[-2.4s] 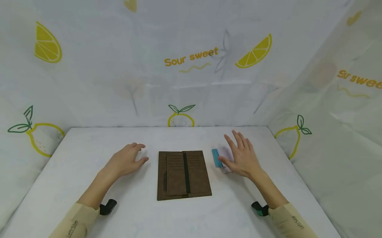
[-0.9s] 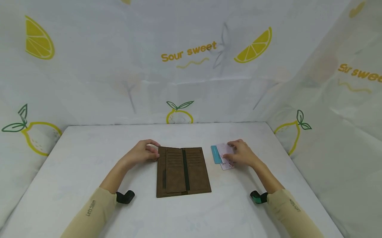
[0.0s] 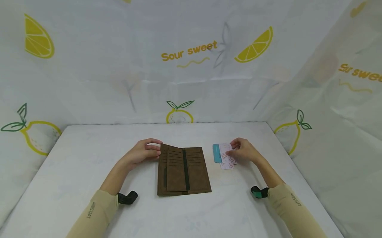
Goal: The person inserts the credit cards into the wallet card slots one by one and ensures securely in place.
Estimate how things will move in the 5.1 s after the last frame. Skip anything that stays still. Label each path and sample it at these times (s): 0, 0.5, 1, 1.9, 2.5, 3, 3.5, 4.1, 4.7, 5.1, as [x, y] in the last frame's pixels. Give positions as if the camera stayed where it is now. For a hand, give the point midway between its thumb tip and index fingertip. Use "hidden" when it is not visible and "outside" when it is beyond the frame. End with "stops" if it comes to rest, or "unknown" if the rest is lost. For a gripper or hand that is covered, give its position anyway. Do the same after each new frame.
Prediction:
pink floral card: [226, 153] [226, 153] [219, 149] [202, 150] [196, 154] [193, 156] [194, 157] [194, 159] [195, 161] [195, 163]
right hand: [234, 150] [234, 147] [227, 142] [210, 142] [203, 146] [201, 149] [202, 151] [202, 156] [202, 159] [203, 162]

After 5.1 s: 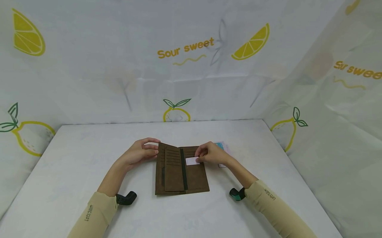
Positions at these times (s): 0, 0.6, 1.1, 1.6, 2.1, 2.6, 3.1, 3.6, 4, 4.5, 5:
blue card: [219, 145] [219, 145] [219, 145] [219, 145] [217, 152] [216, 152] [214, 151] [209, 149] [197, 146] [184, 146] [173, 150]
right hand: [201, 160] [202, 162] [204, 154] [218, 145] [224, 147] [224, 147] [224, 145] [219, 141] [210, 138] [198, 138] [186, 141]

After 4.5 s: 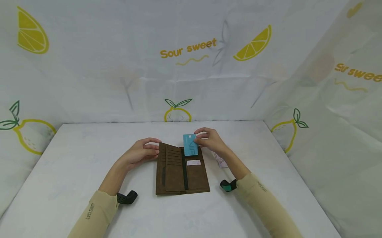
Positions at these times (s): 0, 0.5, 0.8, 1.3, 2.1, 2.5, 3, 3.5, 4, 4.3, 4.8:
blue card: [190, 145] [179, 149] [175, 151] [172, 153] [173, 155] [174, 155] [173, 157] [174, 159] [173, 161] stops
right hand: [199, 138] [187, 141] [183, 144] [180, 145] [181, 149] [183, 150] [182, 153] [182, 157] [183, 161] stops

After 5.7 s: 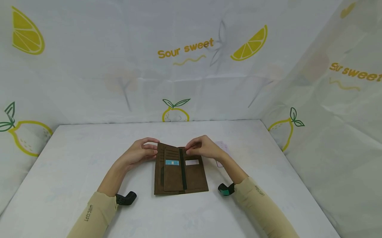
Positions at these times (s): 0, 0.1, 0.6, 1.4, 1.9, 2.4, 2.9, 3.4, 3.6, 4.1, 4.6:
pink floral card: [222, 158] [222, 158] [222, 158] [222, 157] [222, 157] [221, 156] [213, 150] [203, 146] [201, 148] [195, 149] [190, 150]
right hand: [191, 152] [195, 150] [217, 144] [227, 153] [227, 154] [226, 150] [221, 144] [211, 140] [208, 141] [202, 142] [197, 143]

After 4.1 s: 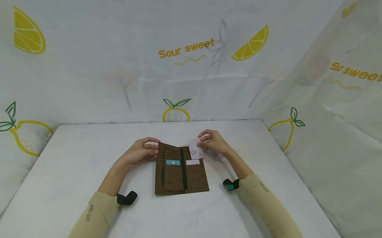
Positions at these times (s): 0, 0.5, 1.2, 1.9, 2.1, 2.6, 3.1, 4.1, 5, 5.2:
pink floral card: [196, 149] [191, 149] [191, 150] [192, 152] [192, 152] [192, 154] [192, 157] stops
right hand: [203, 142] [198, 143] [199, 145] [200, 148] [200, 150] [201, 153] [201, 156] [201, 154] [222, 147] [226, 147]

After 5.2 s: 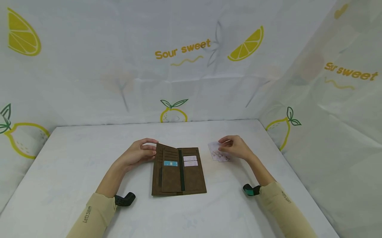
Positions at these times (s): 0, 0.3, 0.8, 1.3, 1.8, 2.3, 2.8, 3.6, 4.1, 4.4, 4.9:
pink floral card: [223, 154] [223, 153] [222, 153] [222, 152] [217, 149] [202, 146] [191, 145] [177, 148] [172, 149] stops
right hand: [224, 147] [227, 149] [228, 149] [229, 147] [225, 143] [211, 140] [200, 140] [185, 141] [180, 142] stops

